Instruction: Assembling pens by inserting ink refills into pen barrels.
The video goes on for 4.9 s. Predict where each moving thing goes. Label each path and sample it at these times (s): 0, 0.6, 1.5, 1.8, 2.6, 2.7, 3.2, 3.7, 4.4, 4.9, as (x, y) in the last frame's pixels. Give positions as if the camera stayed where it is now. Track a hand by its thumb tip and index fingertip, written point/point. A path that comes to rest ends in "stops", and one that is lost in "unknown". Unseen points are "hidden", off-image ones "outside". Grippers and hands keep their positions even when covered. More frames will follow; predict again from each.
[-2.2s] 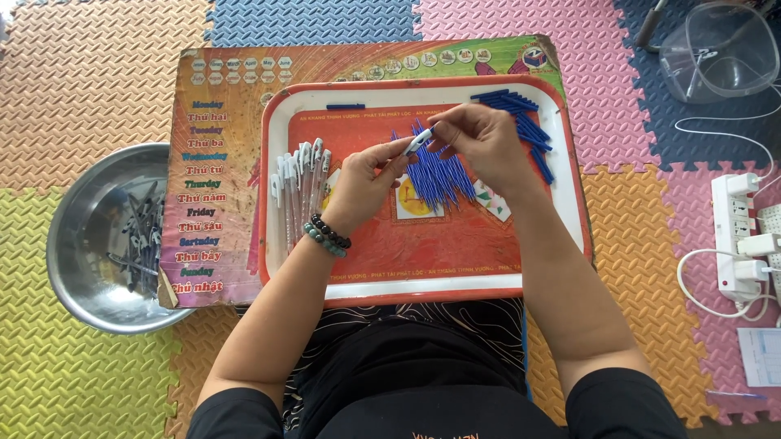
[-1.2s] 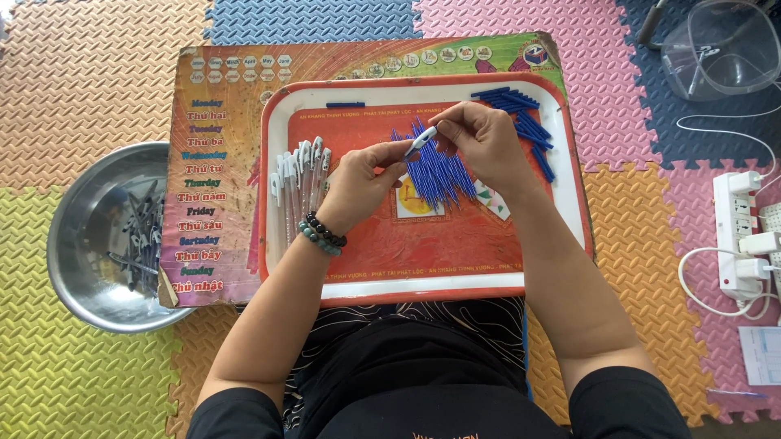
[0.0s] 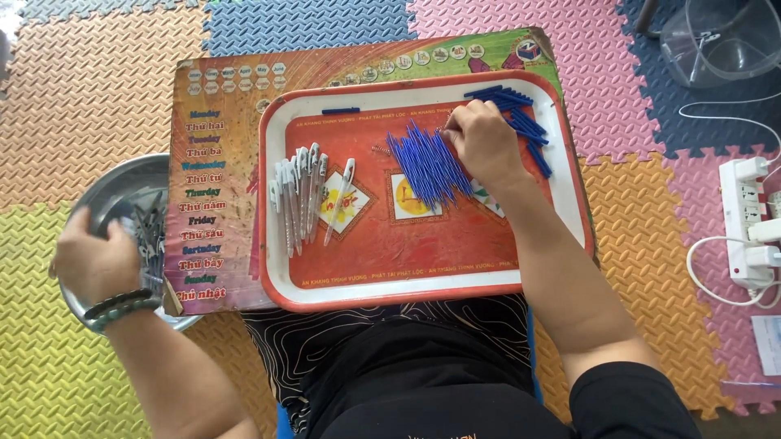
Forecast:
clear pen barrel with white clip: (339, 200) (340, 192) (404, 168) (394, 163) (400, 171) (398, 169) (394, 164) (399, 175) (403, 179) (406, 177)
left hand: (113, 227)/(86, 210) (339, 200)/(336, 183) (408, 174)/(410, 155) (398, 166)/(406, 146) (406, 176)/(415, 155) (405, 174)/(413, 152) (401, 167)/(405, 145) (406, 176)/(409, 155) (412, 179)/(418, 163) (414, 180)/(421, 165)
right hand: (443, 133)/(453, 130) (458, 112)/(458, 109) (465, 100)/(469, 99) (436, 118)/(440, 118) (426, 126)/(431, 122) (424, 126)/(423, 131) (440, 166)/(441, 158) (441, 169)/(438, 162) (473, 89)/(488, 64) (469, 86)/(490, 63)

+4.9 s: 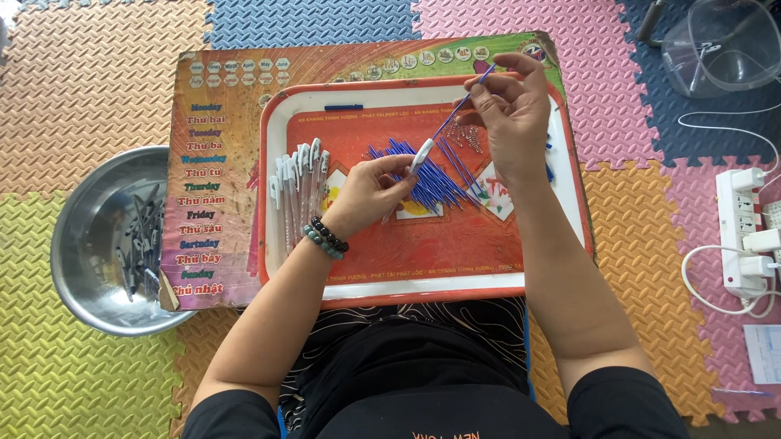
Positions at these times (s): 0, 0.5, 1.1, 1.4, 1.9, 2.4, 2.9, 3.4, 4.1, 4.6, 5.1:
clear pen barrel with white clip: (408, 176) (404, 165) (406, 175) (406, 172) (410, 174) (412, 174) (409, 168) (409, 170) (213, 156) (122, 234) hidden
blue plastic pen plunger: hidden hidden (484, 111) (448, 128) (449, 122) (444, 122) (438, 130) hidden hidden hidden hidden
left hand: (416, 180)/(423, 164) (411, 173)/(415, 148) (410, 180)/(411, 151) (409, 180)/(410, 150) (414, 182)/(419, 149) (418, 182)/(421, 149) (413, 178)/(416, 150) (413, 180)/(415, 153) (219, 165)/(213, 134) (132, 250)/(115, 233) (279, 198)/(273, 186)
right hand: (474, 86)/(496, 64) (496, 94)/(497, 91) (481, 119)/(476, 110) (444, 128)/(442, 124) (445, 122)/(451, 107) (449, 113)/(447, 103) (441, 121)/(437, 123) (436, 123)/(435, 127) (526, 184)/(512, 182) (497, 274)/(505, 276) (445, 156)/(444, 151)

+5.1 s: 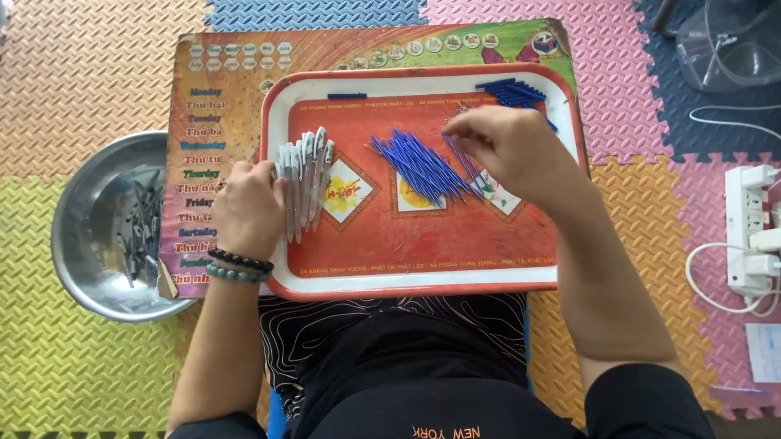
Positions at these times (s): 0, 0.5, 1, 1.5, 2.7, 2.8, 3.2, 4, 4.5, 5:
clear pen barrel with white clip: hidden hidden (396, 154) (420, 184) (413, 182) (416, 183) (422, 195) (422, 190) (422, 193) (425, 196)
thin blue ink refill: hidden hidden hidden hidden hidden hidden (476, 103) (435, 156) hidden hidden
blue plastic pen plunger: hidden hidden hidden hidden hidden hidden hidden hidden (543, 133) (477, 115)
left hand: (280, 184)/(274, 172) (277, 194)/(274, 182) (397, 134)/(388, 94) (430, 172)/(430, 140) (424, 167)/(423, 137) (424, 168)/(425, 140) (433, 184)/(441, 156) (432, 177)/(435, 145) (432, 179)/(435, 146) (434, 186)/(443, 158)
right hand: (450, 143)/(449, 138) (483, 177)/(486, 172) (435, 139)/(431, 138) (439, 127)/(443, 117) (445, 147)/(451, 146) (460, 125)/(458, 111) (495, 78)/(509, 59) (445, 133)/(442, 130) (538, 125)/(539, 117) (474, 105)/(483, 81)

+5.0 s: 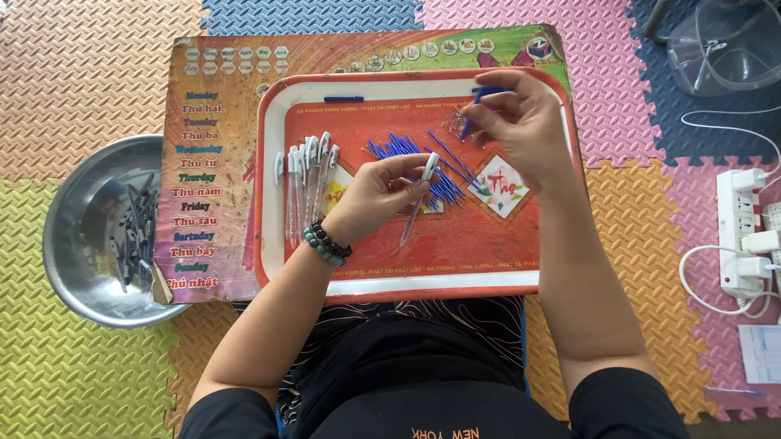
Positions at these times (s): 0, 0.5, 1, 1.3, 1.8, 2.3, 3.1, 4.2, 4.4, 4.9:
clear pen barrel with white clip: (419, 199) (418, 195) (417, 193) (416, 197) (415, 197) (412, 203) (421, 170) (128, 196) (106, 253) hidden
blue plastic pen plunger: (470, 118) (446, 128) (442, 139) (443, 144) hidden hidden hidden hidden hidden hidden
left hand: (427, 188)/(437, 160) (426, 180)/(432, 152) (425, 179)/(431, 154) (425, 182)/(432, 159) (425, 179)/(432, 158) (422, 182)/(431, 164) (414, 185)/(422, 162) (135, 200)/(115, 176) (110, 261)/(94, 240) (242, 161)/(240, 153)
right hand: (467, 108)/(475, 85) (447, 121)/(447, 108) (448, 130)/(440, 125) (445, 136)/(437, 135) (434, 147)/(431, 150) (432, 154)/(430, 156) (455, 127)/(459, 131) (486, 120)/(488, 119) (472, 135)/(475, 130) (476, 141)/(474, 136)

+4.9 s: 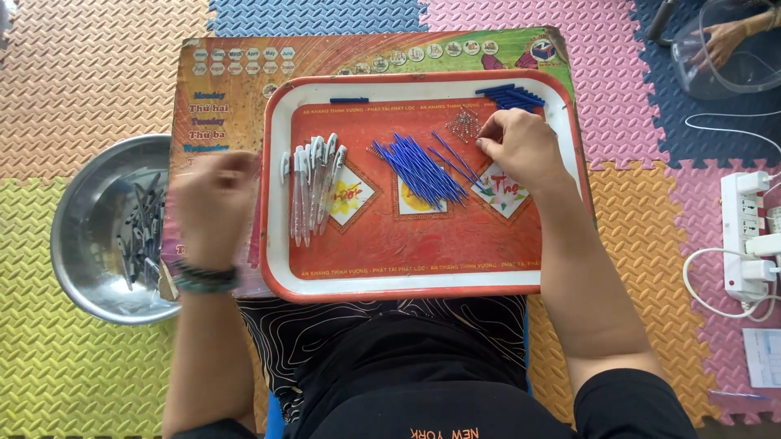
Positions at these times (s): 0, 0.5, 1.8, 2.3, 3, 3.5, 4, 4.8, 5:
clear pen barrel with white clip: (286, 199) hidden (418, 194) (415, 196) (423, 199) (417, 195) (416, 197) stops
thin blue ink refill: (454, 167) (454, 167) hidden hidden (440, 146) hidden hidden hidden hidden
blue plastic pen plunger: hidden hidden hidden hidden hidden hidden (497, 100) (450, 135) (447, 139)
left hand: (251, 159)/(249, 151) (302, 166)/(290, 156) (424, 173)/(425, 149) (421, 177)/(420, 139) (430, 181)/(435, 150) (424, 177)/(426, 141) (426, 180)/(436, 157) stops
right hand: (483, 142)/(481, 137) (477, 127)/(475, 119) (441, 129)/(441, 133) (449, 128)/(445, 125) (451, 119)/(452, 111) (533, 121)/(534, 115) (498, 104)/(483, 93) (443, 145)/(446, 113) (448, 126)/(449, 116)

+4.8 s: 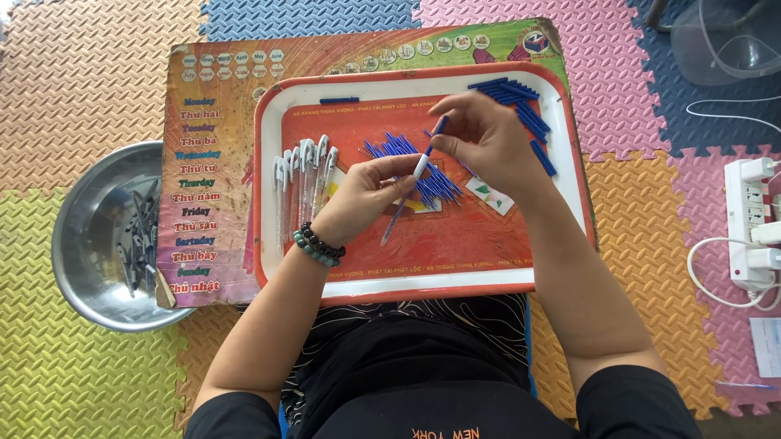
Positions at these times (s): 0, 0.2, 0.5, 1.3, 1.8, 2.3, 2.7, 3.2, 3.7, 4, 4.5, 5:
clear pen barrel with white clip: (405, 199) (409, 201) (410, 200) (408, 199) (405, 201) (402, 198) (299, 178) (107, 257) hidden hidden hidden hidden
clear pen barrel with white clip: hidden hidden hidden hidden hidden hidden hidden hidden (280, 201) (282, 195) (285, 186) (325, 169)
thin blue ink refill: (450, 156) (450, 156) (450, 156) (450, 156) (450, 156) (450, 156) (450, 156) (450, 156) (447, 153) (448, 148) (450, 142) (449, 138)
blue plastic pen plunger: (437, 133) (434, 138) (432, 139) hidden hidden (420, 145) hidden hidden hidden hidden hidden hidden
left hand: (414, 180)/(422, 155) (419, 182)/(427, 156) (417, 181)/(426, 155) (417, 181)/(426, 157) (415, 182)/(424, 157) (409, 176)/(418, 153) (292, 155)/(290, 112) (110, 255)/(95, 238) (197, 176)/(194, 150) (300, 184)/(288, 161) (289, 186)/(278, 159) (341, 151)/(330, 119)
right hand: (430, 143)/(432, 111) (434, 124)/(435, 114) (434, 126)/(433, 119) (423, 147)/(424, 146) (423, 149)/(425, 154) (450, 119)/(450, 121) (514, 84)/(517, 83) (492, 122)/(494, 118) (438, 152)/(442, 150) (437, 148)/(443, 147) (435, 142)/(429, 120) (432, 138)/(433, 96)

